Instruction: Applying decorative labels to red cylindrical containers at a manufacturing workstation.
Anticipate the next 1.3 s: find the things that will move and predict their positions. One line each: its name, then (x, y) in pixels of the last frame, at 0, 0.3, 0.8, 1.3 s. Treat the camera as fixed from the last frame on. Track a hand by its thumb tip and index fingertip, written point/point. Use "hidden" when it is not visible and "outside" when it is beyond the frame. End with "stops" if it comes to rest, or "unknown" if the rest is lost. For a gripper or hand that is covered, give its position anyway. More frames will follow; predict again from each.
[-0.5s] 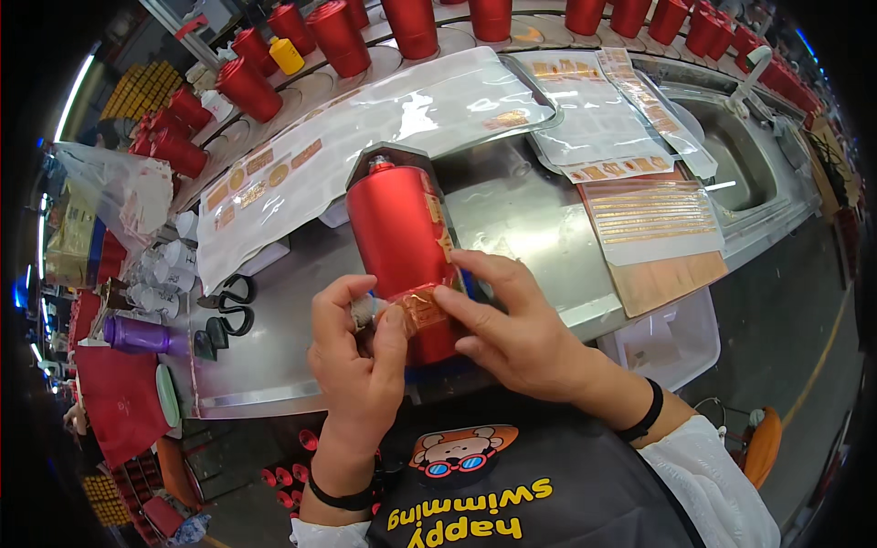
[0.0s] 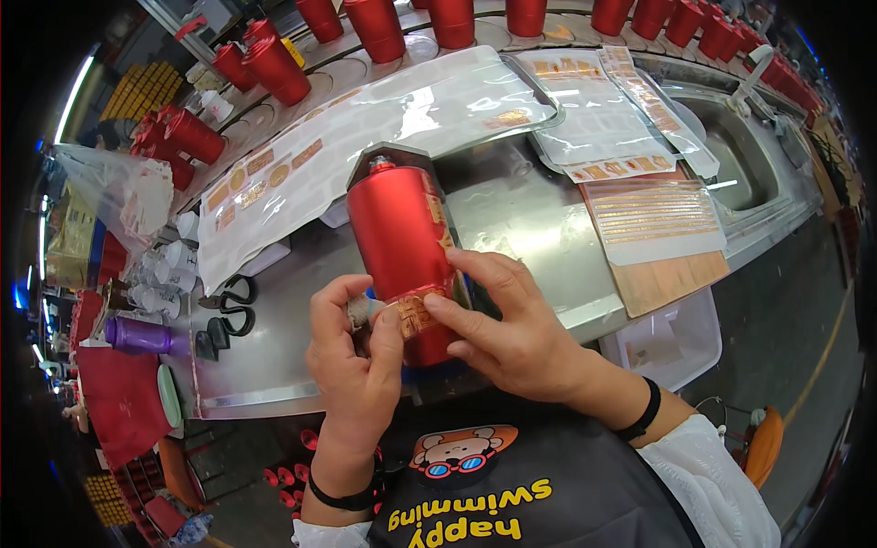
right hand: (452, 348)/(433, 302) (423, 310)/(441, 228) (421, 300)/(447, 216) (426, 294)/(446, 213)

